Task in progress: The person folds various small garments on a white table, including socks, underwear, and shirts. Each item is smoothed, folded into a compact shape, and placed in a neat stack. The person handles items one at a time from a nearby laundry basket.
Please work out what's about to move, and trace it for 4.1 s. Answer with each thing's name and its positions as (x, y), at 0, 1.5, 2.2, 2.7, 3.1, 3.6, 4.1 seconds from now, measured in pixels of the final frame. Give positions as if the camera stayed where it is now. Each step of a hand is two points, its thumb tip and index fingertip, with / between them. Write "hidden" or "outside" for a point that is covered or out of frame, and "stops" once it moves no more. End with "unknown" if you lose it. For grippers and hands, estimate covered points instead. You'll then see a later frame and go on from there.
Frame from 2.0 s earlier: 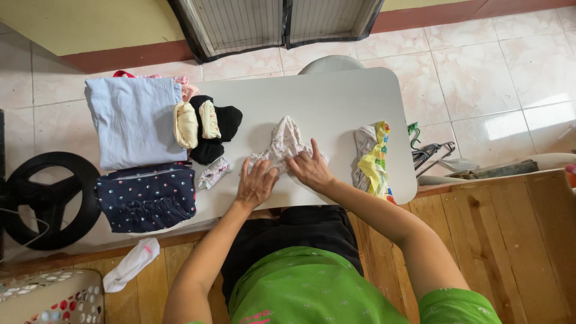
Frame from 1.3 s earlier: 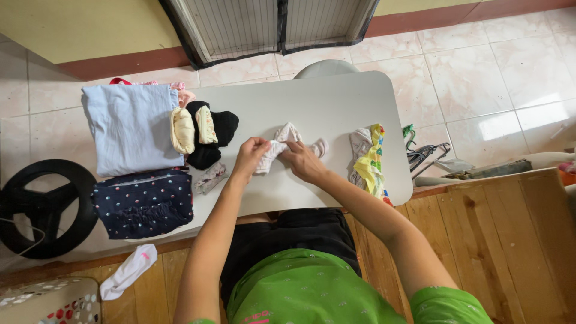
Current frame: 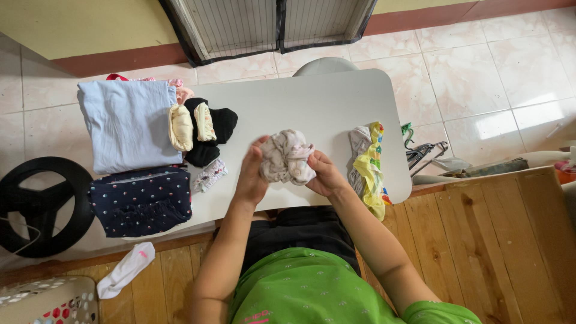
white floral underwear: (286, 157) (284, 152) (283, 150) (282, 144) (275, 153) (277, 158) (280, 163)
left hand: (256, 151)/(272, 140) (249, 150)/(268, 145) (295, 158)/(263, 137) (281, 160)/(277, 154) (275, 163)/(270, 157) (275, 162)/(273, 148) (271, 177)/(273, 162)
right hand: (312, 155)/(293, 152) (297, 146)/(294, 134) (298, 155)/(291, 144) (290, 153)/(289, 143) (277, 165)/(275, 158) (281, 154)/(283, 139) (288, 176)/(282, 161)

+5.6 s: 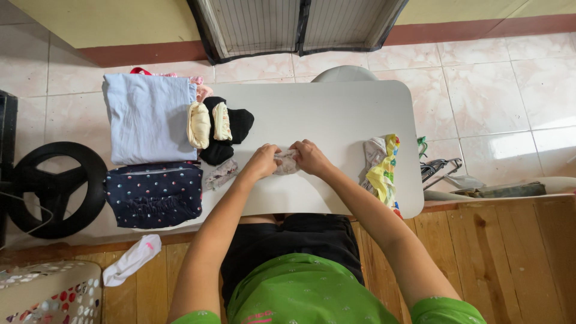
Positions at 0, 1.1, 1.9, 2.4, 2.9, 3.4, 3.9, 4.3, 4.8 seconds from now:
white floral underwear: (286, 161) (222, 156) (217, 166) stops
yellow printed underwear: (384, 174) (384, 174) (421, 168) (383, 128) (308, 137) (313, 156) (319, 127) (301, 153) (283, 143)
left hand: (279, 161)/(279, 151) (237, 164)/(227, 152) (385, 159)/(380, 135) (342, 137)/(341, 116) (285, 170)/(278, 164) (287, 167)/(294, 163) (263, 163)/(254, 152) (263, 144)/(258, 139) (290, 108)/(288, 119)
right hand: (296, 157)/(293, 149) (286, 174)/(286, 169) (450, 153)/(447, 145) (425, 94)/(416, 94) (303, 176)/(305, 175) (294, 149)/(293, 148) (370, 89)/(372, 89) (382, 114)/(351, 115) (300, 128)/(292, 124)

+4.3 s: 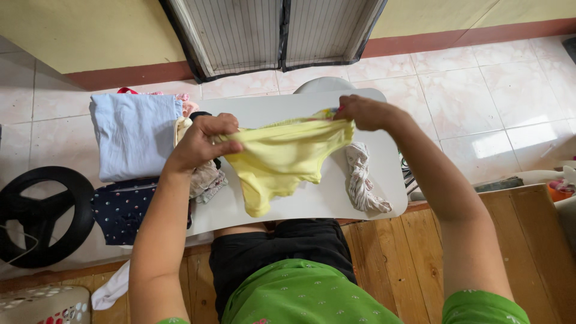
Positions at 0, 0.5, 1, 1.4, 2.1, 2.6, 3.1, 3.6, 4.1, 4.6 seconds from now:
yellow printed underwear: (281, 157) (262, 147) (266, 141) (285, 114) (291, 109) (292, 138) (289, 134) (282, 130) (274, 137) (160, 195)
left hand: (244, 151)/(239, 147) (268, 116)/(268, 127) (210, 94)/(215, 105) (209, 88)/(206, 97) (225, 106)/(214, 100) (249, 154)/(246, 147) (264, 139)/(261, 122) (270, 159)/(253, 141) (252, 135)/(269, 135) (152, 186)/(149, 178)
right hand: (358, 119)/(330, 121) (280, 135)/(273, 132) (321, 172)/(327, 163) (383, 92)/(377, 103) (376, 80)/(378, 77) (352, 146)/(349, 140) (301, 140)/(297, 116) (307, 141)/(302, 114) (291, 136)/(281, 124) (228, 203)/(216, 179)

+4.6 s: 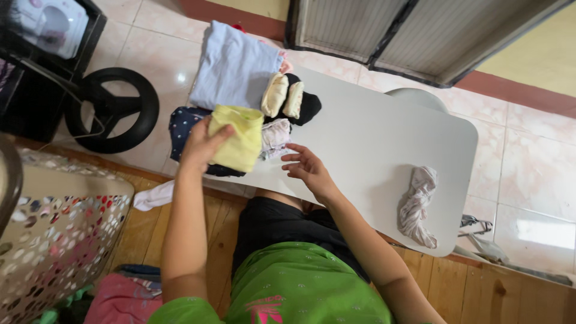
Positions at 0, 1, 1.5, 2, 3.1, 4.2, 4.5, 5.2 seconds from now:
yellow printed underwear: (236, 138) (221, 151) stops
white floral underwear: (417, 207) (417, 207) (417, 187) (410, 192) (385, 183) (467, 256) (466, 228) (437, 231)
left hand: (233, 126)/(229, 119) (370, 167)/(375, 151) (409, 186)/(412, 186) (412, 169)/(411, 174) (380, 165)/(385, 177) (447, 252)/(446, 240) (434, 222)/(435, 208) (330, 213)/(329, 193)
right hand: (290, 171)/(287, 145) (367, 177)/(365, 173) (411, 193)/(420, 191) (446, 175)/(441, 173) (399, 169)/(389, 167) (516, 246)/(494, 234) (514, 214)/(481, 203) (505, 217)/(484, 222)

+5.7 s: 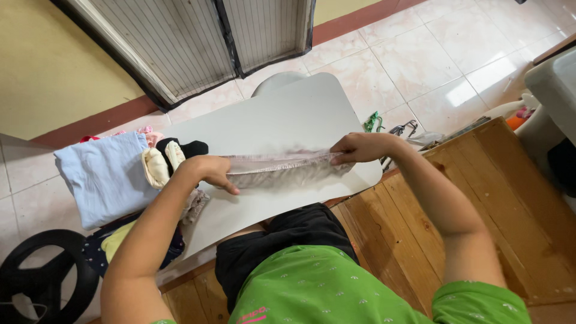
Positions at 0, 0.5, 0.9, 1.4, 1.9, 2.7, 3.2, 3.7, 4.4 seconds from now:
white floral underwear: (284, 168) (339, 184) (287, 176) (287, 178) (291, 152) (263, 119) (271, 157) (269, 153) (265, 152)
left hand: (237, 197)/(229, 177) (285, 160)/(288, 152) (268, 155)/(272, 160) (238, 188)/(233, 176) (249, 209)/(238, 201) (211, 160)/(206, 159) (234, 194)/(232, 195) (272, 187)/(266, 175) (267, 178)/(261, 168)
right hand: (331, 165)/(343, 167) (326, 164)/(320, 163) (311, 163)/(315, 168) (329, 185)/(321, 173) (351, 122)/(348, 110) (338, 113)/(331, 107) (323, 161)/(325, 160) (284, 180)/(281, 168) (278, 174)/(272, 166)

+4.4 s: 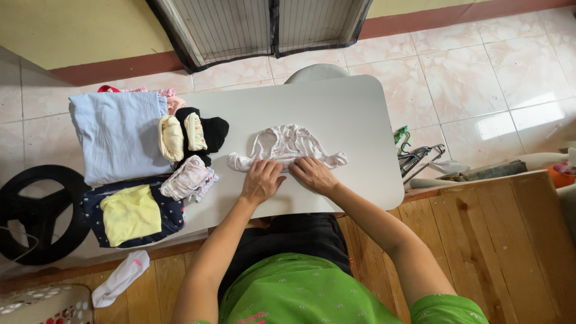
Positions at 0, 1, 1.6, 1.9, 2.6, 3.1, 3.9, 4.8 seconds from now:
white floral underwear: (286, 151) (288, 151) (289, 152) (288, 150) (285, 165) (276, 167) (280, 169) (283, 161)
left hand: (284, 177)/(279, 166) (273, 153)/(270, 144) (284, 175)/(300, 168) (289, 163)/(283, 154) (268, 161)/(267, 155) (279, 165)/(280, 161) (276, 169)/(275, 163) (269, 173)/(275, 155)
right hand: (295, 175)/(291, 166) (289, 155)/(284, 151) (297, 143)/(291, 137) (288, 161)/(284, 143) (299, 157)/(293, 155) (280, 174)/(277, 166) (283, 160)/(282, 155) (299, 158)/(283, 150)

